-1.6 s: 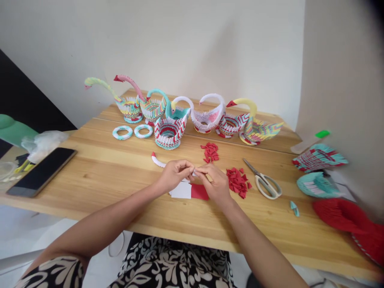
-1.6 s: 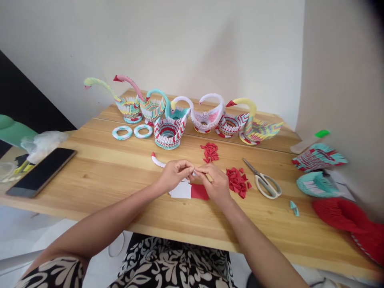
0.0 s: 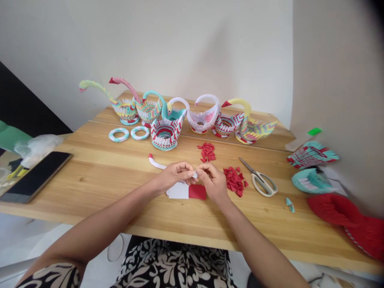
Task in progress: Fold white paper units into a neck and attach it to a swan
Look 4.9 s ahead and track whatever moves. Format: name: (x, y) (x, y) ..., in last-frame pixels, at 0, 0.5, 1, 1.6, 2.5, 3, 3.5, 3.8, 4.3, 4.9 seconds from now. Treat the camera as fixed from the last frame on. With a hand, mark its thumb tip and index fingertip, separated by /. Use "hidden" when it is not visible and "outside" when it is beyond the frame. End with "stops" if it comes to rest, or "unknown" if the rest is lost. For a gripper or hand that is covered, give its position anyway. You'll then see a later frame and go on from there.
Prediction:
small white folded paper piece: (195, 174) (192, 166) (188, 165) (191, 165) (193, 165) (192, 170) (188, 172) (188, 172) (188, 172) (191, 175)
left hand: (196, 172)/(193, 174) (192, 165)/(189, 164) (188, 166)/(185, 174) (189, 168)/(187, 176) (191, 168)/(189, 172) (193, 170)/(188, 171) (191, 168)/(187, 172) (190, 166)/(187, 171) (191, 166)/(187, 171) (194, 170)/(189, 174)
right hand: (198, 170)/(196, 171) (200, 171)/(195, 171) (197, 172)/(190, 172) (196, 168)/(197, 170) (192, 171)/(193, 163) (196, 168)/(196, 169) (197, 171)/(192, 172) (198, 171)/(190, 174) (198, 172)/(189, 172) (192, 170)/(192, 170)

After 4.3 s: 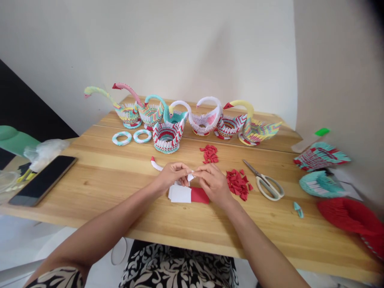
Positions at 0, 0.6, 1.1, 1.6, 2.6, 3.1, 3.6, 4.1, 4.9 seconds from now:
small white folded paper piece: (190, 176) (193, 178) (194, 176) (195, 176) (194, 178) (194, 177) (193, 175) (196, 169) (197, 171)
right hand: (200, 176)/(191, 176) (195, 174)/(195, 173) (198, 171)/(198, 174) (200, 169)/(199, 176) (196, 173)/(196, 175) (197, 174)/(197, 178) (198, 170)/(195, 174) (198, 172)/(199, 176) (200, 173)/(197, 173)

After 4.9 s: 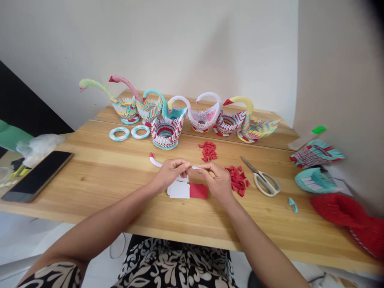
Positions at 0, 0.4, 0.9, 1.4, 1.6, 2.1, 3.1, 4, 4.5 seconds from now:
left hand: (193, 164)/(190, 173) (193, 167)/(189, 170) (193, 167)/(189, 172) (193, 166)/(187, 172) (193, 167)/(187, 173) (190, 164)/(185, 172) (193, 172)/(192, 174) stops

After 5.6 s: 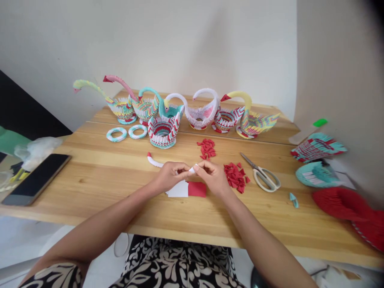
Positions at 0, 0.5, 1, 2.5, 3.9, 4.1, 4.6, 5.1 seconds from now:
right hand: (195, 167)/(193, 173) (198, 163)/(202, 174) (196, 166)/(199, 176) (197, 164)/(196, 170) (194, 167)/(196, 175) (194, 166)/(194, 174) (195, 165)/(196, 174) (197, 165)/(195, 171)

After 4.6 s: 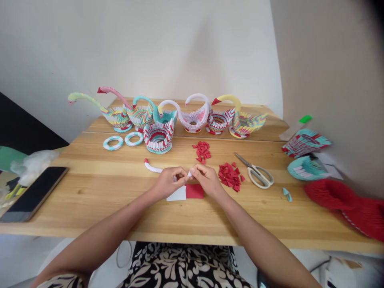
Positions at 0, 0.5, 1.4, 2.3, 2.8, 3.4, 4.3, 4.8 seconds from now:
left hand: (188, 177)/(185, 181) (185, 171)/(183, 178) (185, 169)/(183, 166) (185, 172)/(186, 172) (186, 171)/(186, 172) (185, 171)/(186, 172) (186, 174)/(191, 166) (184, 171)/(185, 159)
right hand: (190, 168)/(192, 177) (192, 168)/(191, 174) (191, 170)/(188, 166) (191, 170)/(187, 167) (190, 170)/(187, 167) (189, 170)/(186, 167) (192, 172)/(188, 173) (189, 171)/(186, 168)

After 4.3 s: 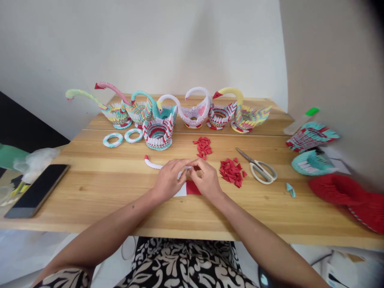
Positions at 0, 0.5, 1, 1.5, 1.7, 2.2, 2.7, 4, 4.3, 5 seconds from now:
left hand: (186, 170)/(191, 162) (184, 167)/(185, 155) (183, 169)/(188, 159) (185, 170)/(191, 162) (184, 170)/(190, 161) (184, 171)/(188, 158) (186, 170)/(190, 163) (183, 165)/(183, 173) (183, 165)/(182, 173) (187, 167)/(184, 170)
right hand: (192, 168)/(188, 169) (189, 167)/(186, 164) (188, 168)/(186, 167) (189, 167)/(190, 166) (189, 166)/(189, 166) (188, 168)/(188, 163) (193, 164)/(188, 155) (187, 166)/(188, 166) stops

